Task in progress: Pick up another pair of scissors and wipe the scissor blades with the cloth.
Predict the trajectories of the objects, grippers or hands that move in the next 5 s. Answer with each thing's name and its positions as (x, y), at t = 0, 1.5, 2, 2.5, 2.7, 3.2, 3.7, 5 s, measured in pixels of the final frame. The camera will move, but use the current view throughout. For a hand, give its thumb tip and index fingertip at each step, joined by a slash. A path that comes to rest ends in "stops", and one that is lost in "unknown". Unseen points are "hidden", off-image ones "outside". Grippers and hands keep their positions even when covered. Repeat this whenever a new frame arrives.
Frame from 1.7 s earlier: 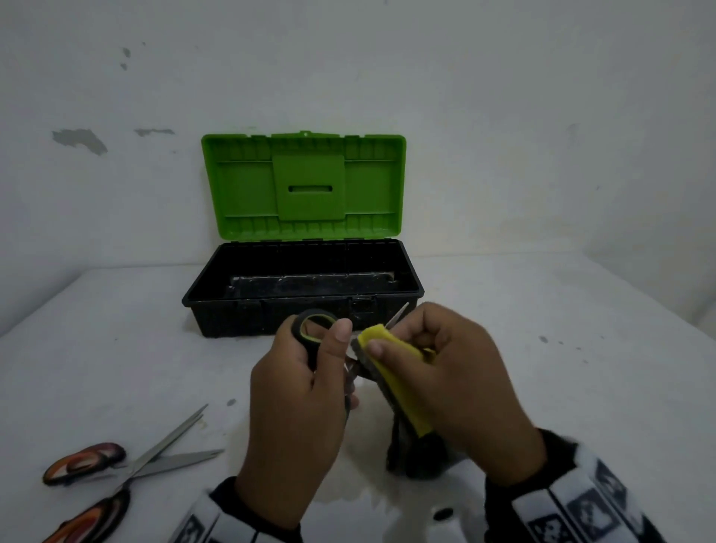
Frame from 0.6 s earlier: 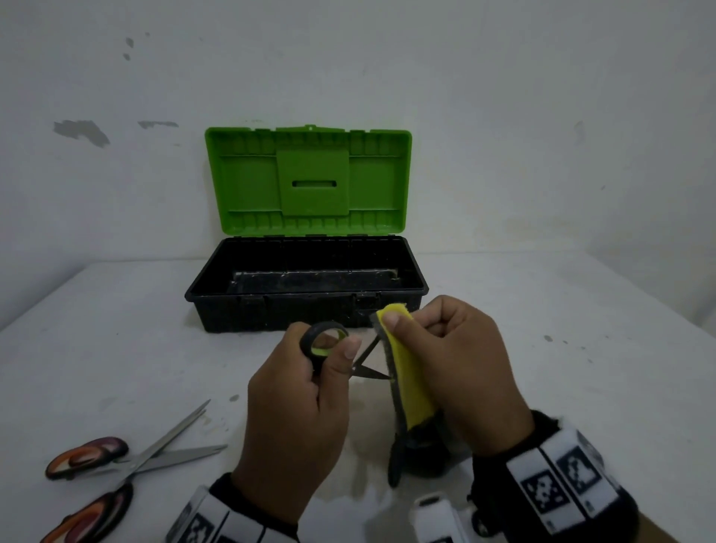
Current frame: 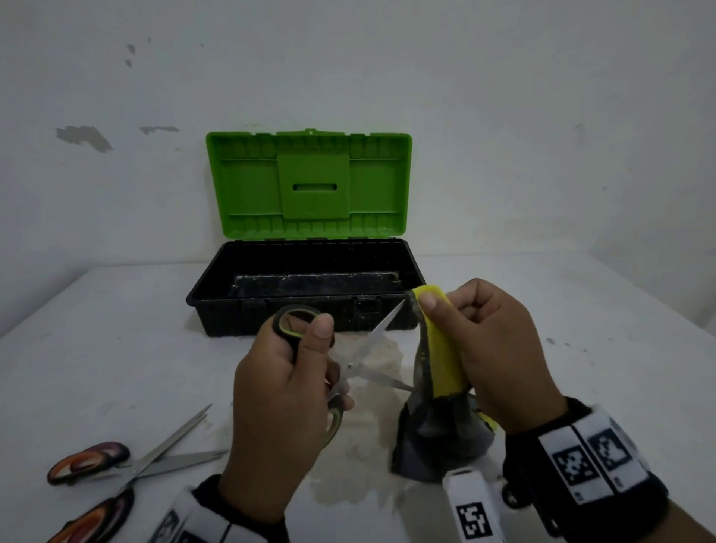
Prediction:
green and black handled scissors: (350, 367) (351, 374) (349, 372) (327, 346) (343, 327) (340, 337) (339, 328) (351, 346)
yellow and grey cloth: (441, 392) (415, 403) (423, 396) (433, 407) (414, 413) (429, 422) (403, 436) (401, 407)
left hand: (327, 324)/(331, 346) (324, 315)/(335, 350) (323, 319)/(334, 352) (320, 312)/(327, 323) (349, 336)/(346, 333) (359, 363)/(342, 327) (363, 349)/(321, 357) (380, 379)/(324, 365)
right hand: (424, 295)/(444, 319) (391, 338)/(416, 348) (406, 319)/(427, 335) (409, 316)/(422, 331) (375, 311)/(384, 361) (375, 338)/(384, 376) (369, 367)/(371, 390) (374, 320)/(395, 336)

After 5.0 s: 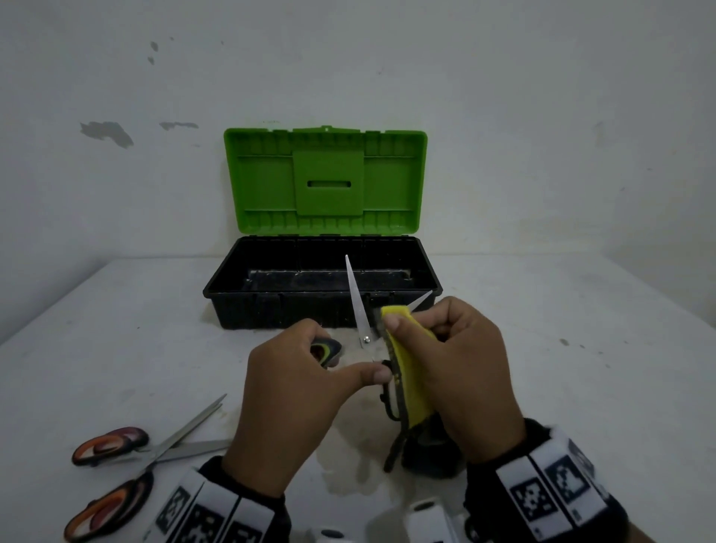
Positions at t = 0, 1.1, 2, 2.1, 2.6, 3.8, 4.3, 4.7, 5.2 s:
yellow and grey cloth: (416, 401) (425, 398) (431, 404) (428, 407) (428, 398) (454, 386) (424, 414) (436, 393) (468, 393)
left hand: (396, 373)/(341, 357) (393, 380)/(327, 370) (389, 368)/(331, 372) (387, 370)/(338, 372) (384, 370)/(330, 381) (386, 378)/(319, 383) (396, 373)/(339, 364) (396, 384)/(335, 372) (323, 349)/(330, 357)
right hand: (390, 314)/(411, 331) (401, 313)/(422, 334) (395, 320)/(414, 333) (386, 329)/(407, 341) (398, 318)/(419, 334) (439, 282)/(456, 305) (381, 323)/(405, 346) (416, 295)/(434, 325) (470, 294)/(487, 318)

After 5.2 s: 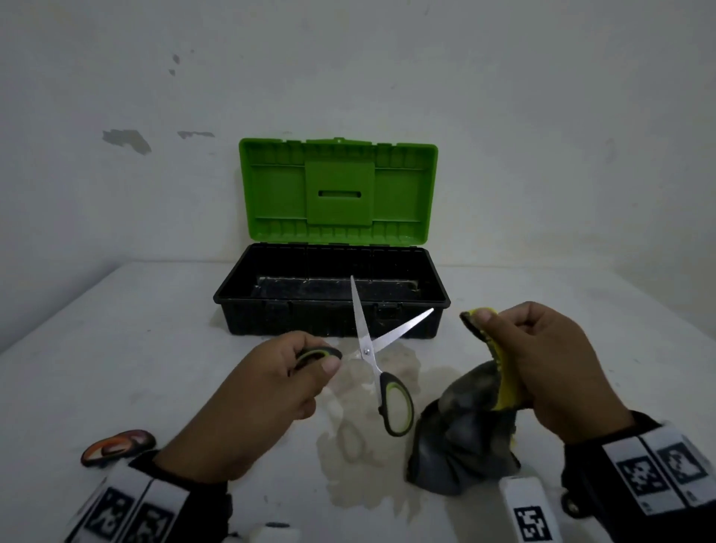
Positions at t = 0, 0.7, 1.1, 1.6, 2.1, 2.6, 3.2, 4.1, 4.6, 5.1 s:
green and black handled scissors: (367, 350) (373, 364) (372, 368) (370, 383) (371, 380) (360, 380) (355, 378) (366, 368) (356, 350) (355, 345)
yellow and grey cloth: (475, 409) (453, 420) (470, 414) (435, 432) (430, 430) (432, 425) (435, 420) (422, 423) (412, 426) (413, 418)
left hand: (331, 359)/(338, 368) (338, 325)/(358, 343) (323, 317)/(354, 340) (350, 325)/(361, 357) (351, 324)/(352, 367) (342, 321)/(343, 358) (338, 321)/(339, 359) (364, 335)/(359, 356) (372, 346)/(354, 360) (371, 339)/(354, 354)
right hand: (479, 309)/(495, 333) (415, 350)/(419, 349) (456, 330)/(454, 338) (390, 369)/(409, 367) (393, 341)/(409, 369) (386, 345)/(404, 370) (393, 339)/(409, 365) (382, 346)/(398, 381) (370, 341)/(384, 376) (374, 333)/(389, 367)

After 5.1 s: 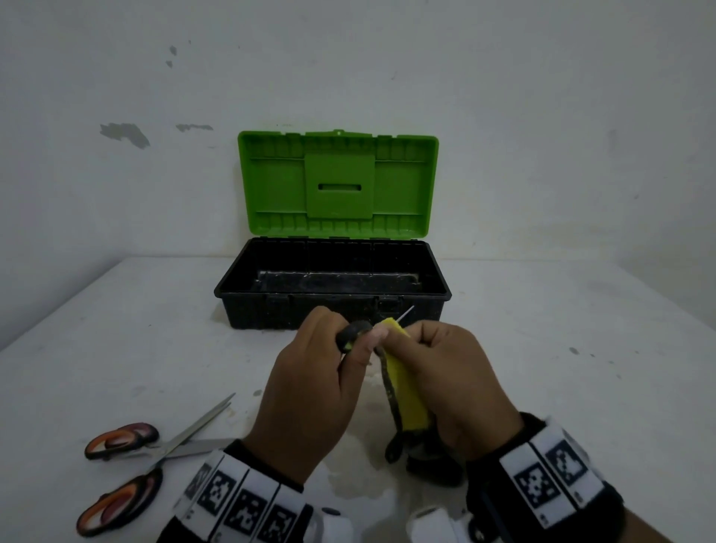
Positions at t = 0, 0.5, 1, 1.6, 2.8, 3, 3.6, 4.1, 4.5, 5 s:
green and black handled scissors: (356, 337) (357, 341) (355, 358) (352, 369) (349, 367) (349, 372) (367, 393) (358, 384) (361, 391) (363, 391)
yellow and grey cloth: (414, 409) (430, 401) (448, 397) (427, 423) (410, 411) (425, 415) (427, 386) (426, 424) (426, 431) (430, 429)
left hand: (372, 331)/(355, 346) (370, 335)/(354, 350) (350, 321)/(342, 352) (336, 305)/(344, 341) (334, 309)/(340, 342) (337, 312)/(341, 342) (361, 329)/(361, 367) (355, 319)/(350, 359) (373, 326)/(361, 361) (368, 328)/(360, 361)
right hand: (375, 325)/(391, 359) (395, 310)/(411, 344) (423, 294)/(441, 329) (372, 360)/(387, 372) (376, 346)/(387, 366) (387, 346)/(402, 364) (401, 289)/(422, 301) (397, 377)/(399, 378) (376, 397)/(374, 387) (383, 387)/(384, 389)

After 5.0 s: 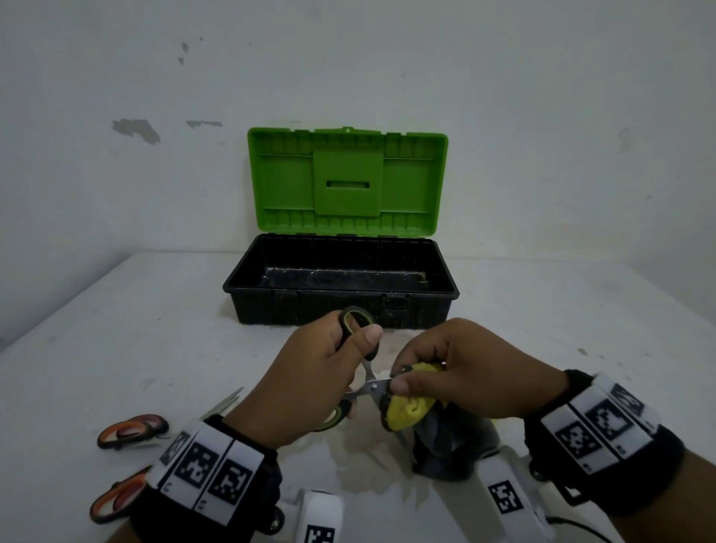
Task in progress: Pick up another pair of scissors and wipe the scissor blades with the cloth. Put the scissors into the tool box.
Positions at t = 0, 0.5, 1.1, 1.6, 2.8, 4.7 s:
green and black handled scissors: (373, 386) (335, 344) (348, 354) (357, 364) (328, 318) hidden
yellow and grey cloth: (439, 425) (468, 400) (403, 408) (410, 414) (437, 410) (444, 385)
left hand: (379, 324)/(369, 357) (316, 290)/(322, 323) (323, 296)/(338, 328) (332, 302)/(343, 333) (277, 294)/(301, 307) unknown
right hand: (392, 383)/(393, 385) (465, 315)/(460, 333) (369, 344)/(383, 339) (378, 361)/(401, 353) (422, 331)/(430, 327) unknown

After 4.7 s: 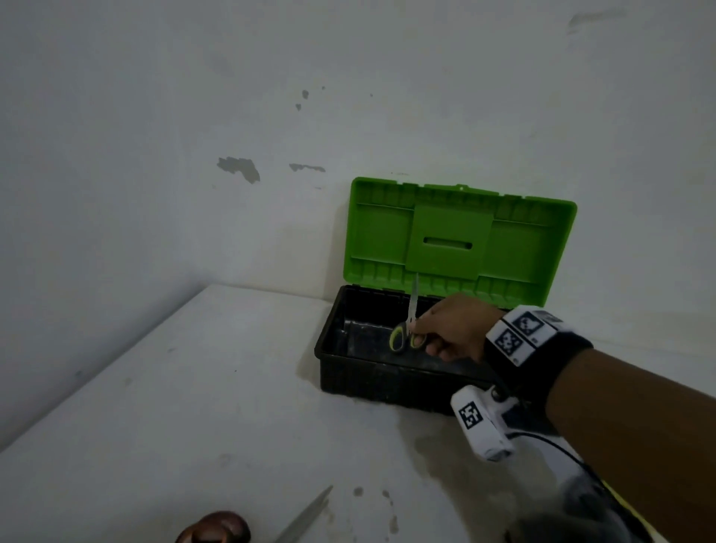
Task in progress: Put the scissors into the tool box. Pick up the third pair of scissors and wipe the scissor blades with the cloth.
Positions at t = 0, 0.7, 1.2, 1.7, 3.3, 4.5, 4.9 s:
yellow and grey cloth: (576, 515) (576, 515) (576, 515) (576, 515) (576, 515) outside outside
orange and black handled scissors: (229, 531) (229, 531) (229, 531) (229, 531) hidden outside (606, 538)

